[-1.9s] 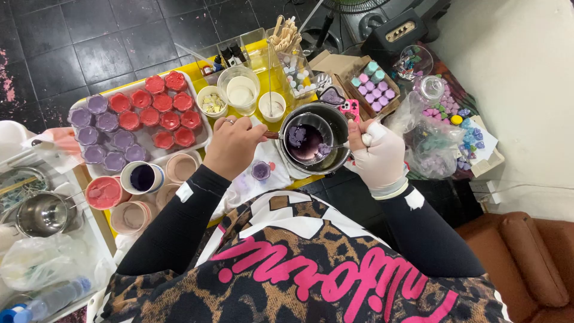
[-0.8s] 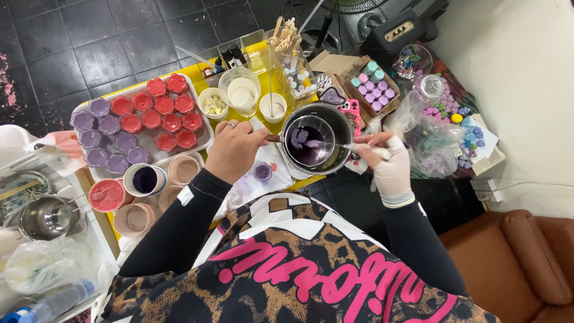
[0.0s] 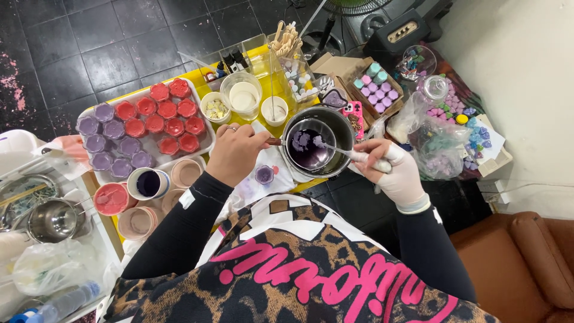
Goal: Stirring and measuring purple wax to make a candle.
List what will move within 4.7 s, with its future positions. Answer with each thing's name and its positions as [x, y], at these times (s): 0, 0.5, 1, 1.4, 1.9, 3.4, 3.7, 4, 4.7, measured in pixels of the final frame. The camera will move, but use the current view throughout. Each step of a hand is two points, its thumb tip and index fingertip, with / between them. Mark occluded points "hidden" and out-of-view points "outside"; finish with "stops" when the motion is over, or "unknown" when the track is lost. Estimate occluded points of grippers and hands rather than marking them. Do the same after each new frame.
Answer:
long metal spoon with white handle: [350, 154] [336, 167] [325, 175] [347, 149] [338, 146] [336, 135] stops
right hand: [362, 169]/[371, 165] [341, 179]/[346, 175] [325, 180]/[325, 173] [352, 149]/[356, 144] [340, 143]/[345, 142] [341, 123]/[343, 126] [341, 122]/[343, 125] [342, 122]/[344, 124] [343, 128]/[348, 129]

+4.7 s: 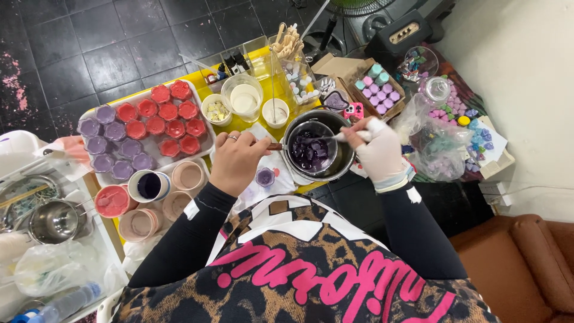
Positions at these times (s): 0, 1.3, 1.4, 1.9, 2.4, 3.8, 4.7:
long metal spoon with white handle: [338, 137] [348, 144] [346, 141] [357, 135] [369, 133] [358, 127] [364, 145]
right hand: [345, 131]/[351, 132] [364, 138]/[372, 125] [367, 132]/[373, 117] [372, 125]/[384, 115] [391, 122]/[404, 115] [377, 119]/[390, 110] [388, 142]/[406, 139]

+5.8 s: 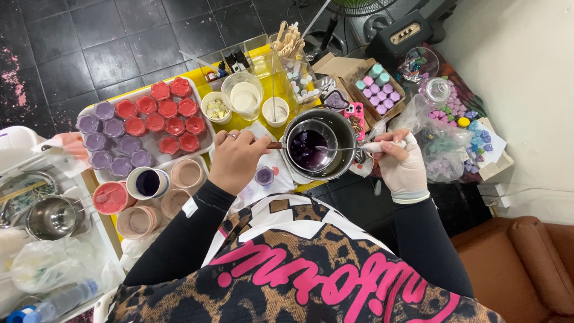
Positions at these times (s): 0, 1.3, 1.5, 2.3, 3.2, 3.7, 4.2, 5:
long metal spoon with white handle: [362, 148] [372, 153] [375, 152] [408, 144] [358, 173] [364, 165] [352, 168] [358, 156]
right hand: [385, 145]/[396, 140] [392, 140]/[407, 143] [398, 140]/[412, 144] [425, 158]/[450, 153] [359, 192]/[371, 198] [366, 184]/[377, 191] [352, 192]/[360, 197] [372, 176]/[383, 176]

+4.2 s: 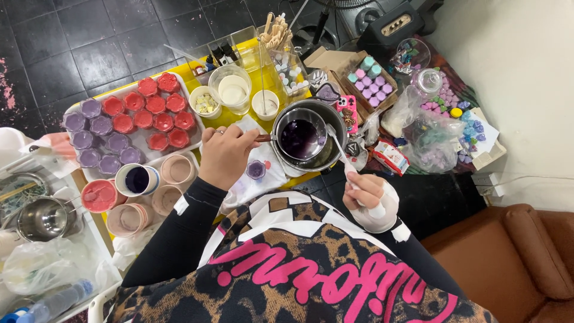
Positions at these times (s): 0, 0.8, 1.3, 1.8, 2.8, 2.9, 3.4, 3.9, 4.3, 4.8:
long metal spoon with white handle: [346, 161] [352, 149] [363, 136] [361, 157] [386, 148] [385, 154] [374, 146] [380, 139] [378, 139] [383, 135]
right hand: [346, 185]/[354, 190] [366, 169]/[377, 169] [385, 149]/[401, 141] [384, 167]/[397, 158] [415, 158]/[432, 149] [414, 159]/[430, 151] [401, 145]/[410, 136] [412, 138]/[422, 130] [408, 137]/[418, 128] [412, 140]/[431, 132]

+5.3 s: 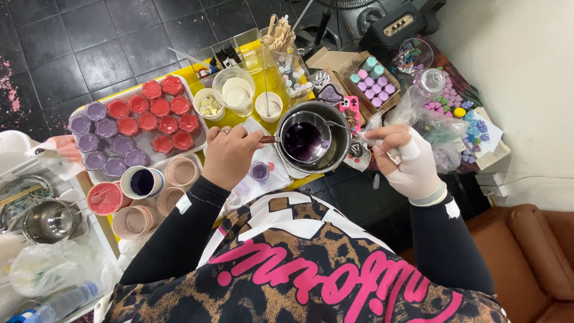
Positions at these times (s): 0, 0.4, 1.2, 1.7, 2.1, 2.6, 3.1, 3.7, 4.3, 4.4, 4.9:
long metal spoon with white handle: [360, 135] [360, 141] [354, 147] [343, 143] [362, 141] [366, 158] [376, 137] [361, 157] [355, 161] [356, 161] [375, 153]
right hand: [376, 150]/[385, 149] [370, 153]/[377, 149] [364, 156]/[372, 155] [352, 163]/[352, 154] [380, 152]/[386, 149] [391, 166]/[404, 165] [401, 144]/[412, 144] [372, 173]/[388, 176] [364, 177]/[380, 182] [368, 175]/[384, 180] [388, 170]/[407, 174]

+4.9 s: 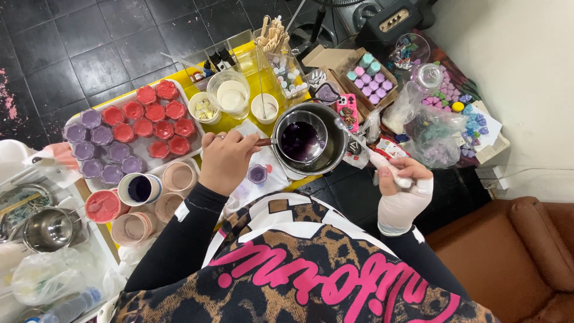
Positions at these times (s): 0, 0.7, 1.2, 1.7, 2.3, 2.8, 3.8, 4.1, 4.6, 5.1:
long metal spoon with white handle: [370, 153] [353, 172] [357, 170] [361, 166] [365, 157] [355, 167] [361, 162] [351, 159] [334, 148] [320, 145]
right hand: [384, 168]/[404, 172] [366, 187]/[377, 191] [371, 177]/[389, 179] [385, 163]/[396, 154] [390, 162]/[404, 155] [379, 165]/[392, 159] [384, 170]/[399, 165] [362, 175]/[371, 174] [342, 161]/[342, 152] [328, 151]/[327, 142]

